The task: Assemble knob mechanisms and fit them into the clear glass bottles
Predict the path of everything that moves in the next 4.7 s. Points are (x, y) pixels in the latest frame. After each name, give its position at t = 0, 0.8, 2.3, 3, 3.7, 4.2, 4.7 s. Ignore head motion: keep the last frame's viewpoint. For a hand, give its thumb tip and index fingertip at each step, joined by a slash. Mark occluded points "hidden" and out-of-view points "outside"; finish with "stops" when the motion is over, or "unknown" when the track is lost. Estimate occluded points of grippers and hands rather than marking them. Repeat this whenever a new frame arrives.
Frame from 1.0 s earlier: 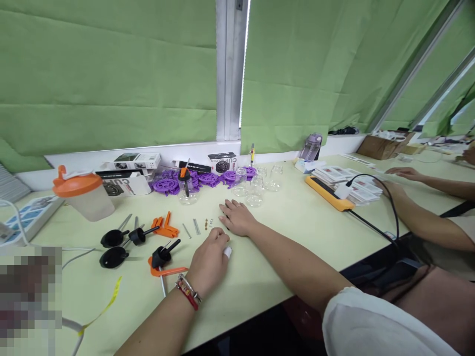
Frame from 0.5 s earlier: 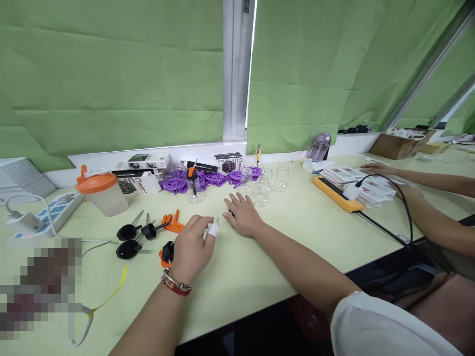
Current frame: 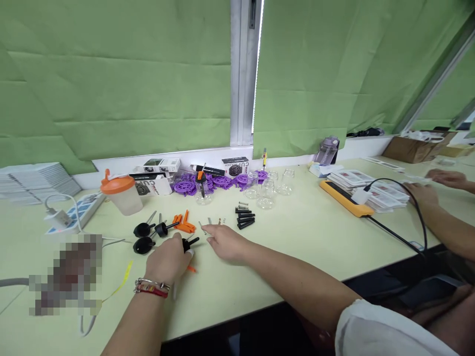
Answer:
black pump cap with metal spout: (183, 245) (205, 250) (194, 243) (214, 206) (223, 199) stops
orange pump lever: (190, 268) (195, 248) (178, 260) (182, 251) (167, 233) hidden hidden
left hand: (189, 250)/(183, 247) (202, 256)/(208, 248) (198, 251)/(199, 245) (187, 234)/(190, 231) (170, 221)/(171, 225) (168, 226)/(168, 225) unknown
right hand: (208, 240)/(201, 229) (204, 240)/(206, 241) (209, 230)/(207, 235) (220, 211)/(221, 206) (228, 204)/(228, 199) (226, 206)/(226, 201) (225, 206)/(225, 201)

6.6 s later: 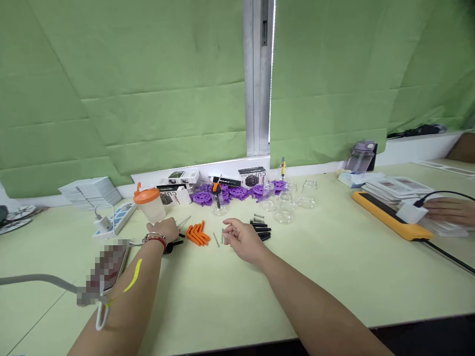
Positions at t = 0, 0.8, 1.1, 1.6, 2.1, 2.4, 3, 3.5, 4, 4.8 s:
clear glass bottle: (219, 203) (222, 222) (224, 235) (212, 269) (204, 269) (201, 268) (200, 268) (201, 268) (198, 264) (199, 264)
black pump head with orange lever: (216, 188) (212, 185) (211, 207) (208, 236) (205, 236) (203, 236) (202, 236) (202, 236) (196, 233) (196, 233)
black plastic pump tube: (218, 202) (220, 220) (220, 232) (211, 266) (204, 266) (201, 265) (200, 265) (201, 264) (196, 259) (198, 259)
left hand: (177, 228)/(174, 227) (215, 194)/(219, 181) (211, 207)/(215, 198) (212, 232)/(212, 231) (207, 230)/(208, 230) (206, 231)/(206, 230) (205, 231)/(206, 231) (206, 231)/(207, 231) (198, 227)/(198, 226) (199, 228)/(200, 227)
right hand: (226, 235)/(222, 225) (249, 210)/(249, 207) (250, 204)/(245, 214) (241, 212)/(246, 226) (238, 227)/(237, 224) (234, 221)/(238, 230) (234, 221)/(237, 230) (233, 224)/(237, 228) (237, 243)/(231, 246) (238, 241)/(233, 243)

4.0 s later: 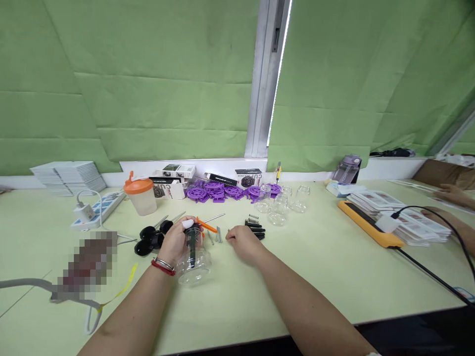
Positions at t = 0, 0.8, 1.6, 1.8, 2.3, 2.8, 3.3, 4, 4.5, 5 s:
clear glass bottle: (194, 260) (194, 260) (204, 241) (205, 232) (217, 233) (215, 234) (214, 231) (215, 232) (221, 230) (291, 196)
black pump head with orange lever: (193, 228) (192, 229) (184, 222) (181, 220) (190, 230) (188, 232) (186, 231) (185, 230) (176, 230) (180, 231)
black plastic pump tube: (192, 255) (194, 255) (200, 239) (201, 230) (210, 232) (212, 234) (210, 231) (207, 233) (201, 224) (206, 226)
left hand: (196, 223)/(195, 221) (197, 223)/(197, 222) (189, 216)/(186, 211) (183, 213)/(182, 209) (191, 214)/(195, 227) (192, 215)/(192, 229) (188, 215)/(192, 227) (186, 215)/(189, 226) (174, 213)/(174, 225) unknown
right hand: (232, 241)/(226, 245) (232, 240)/(227, 241) (222, 227)/(220, 240) (221, 224)/(214, 233) (221, 230)/(222, 218) (223, 230)/(223, 214) (222, 240)/(222, 211) (221, 241)/(222, 220) (240, 233)/(221, 220) (282, 210)/(305, 193)

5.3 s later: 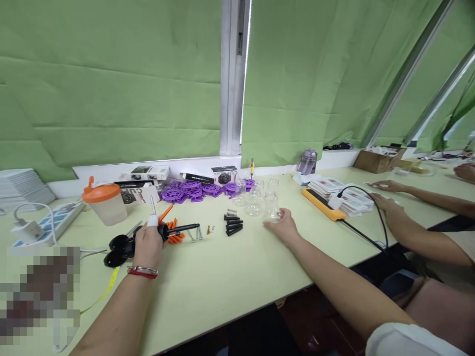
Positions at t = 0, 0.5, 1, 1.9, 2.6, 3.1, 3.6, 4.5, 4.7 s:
black pump head with orange lever: (160, 232) (164, 234) (176, 238) (184, 231) (177, 229) (190, 224) (193, 232) stops
black plastic pump tube: (188, 227) (191, 231) (200, 246) (205, 242) (198, 237) (210, 223) (208, 234) stops
left hand: (157, 219)/(163, 226) (163, 217)/(167, 226) (175, 218)/(182, 232) (191, 224)/(189, 225) (183, 221)/(177, 220) (192, 227)/(191, 216) (197, 232)/(196, 227) stops
right hand: (265, 220)/(279, 208) (255, 220)/(272, 208) (231, 213)/(234, 200) (206, 230)/(206, 235) (206, 243)/(195, 232) (217, 217)/(216, 228) (215, 233)/(210, 232) stops

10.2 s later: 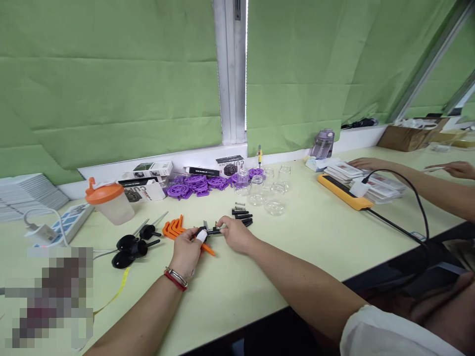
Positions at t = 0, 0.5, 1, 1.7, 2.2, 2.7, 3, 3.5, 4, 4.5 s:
black pump head with orange lever: (202, 232) (202, 233) (202, 232) (199, 231) (191, 238) (189, 240) (180, 247) stops
black plastic pump tube: (216, 231) (216, 231) (216, 232) (217, 230) (224, 230) (236, 234) (239, 235) (239, 234) (240, 232) (238, 229)
left hand: (207, 232)/(205, 230) (207, 232)/(205, 229) (207, 231)/(205, 230) (205, 230)/(201, 227) (199, 234)/(199, 229) (193, 238)/(192, 238) (215, 247)/(224, 245) (218, 248)/(231, 249) stops
right hand: (224, 231)/(218, 229) (223, 231)/(218, 229) (223, 231)/(218, 229) (224, 229)/(219, 226) (229, 229)/(226, 234) (239, 233)/(240, 235) (242, 234)/(243, 236) (244, 236)/(243, 236) (245, 234)/(246, 232) (239, 227)/(240, 228)

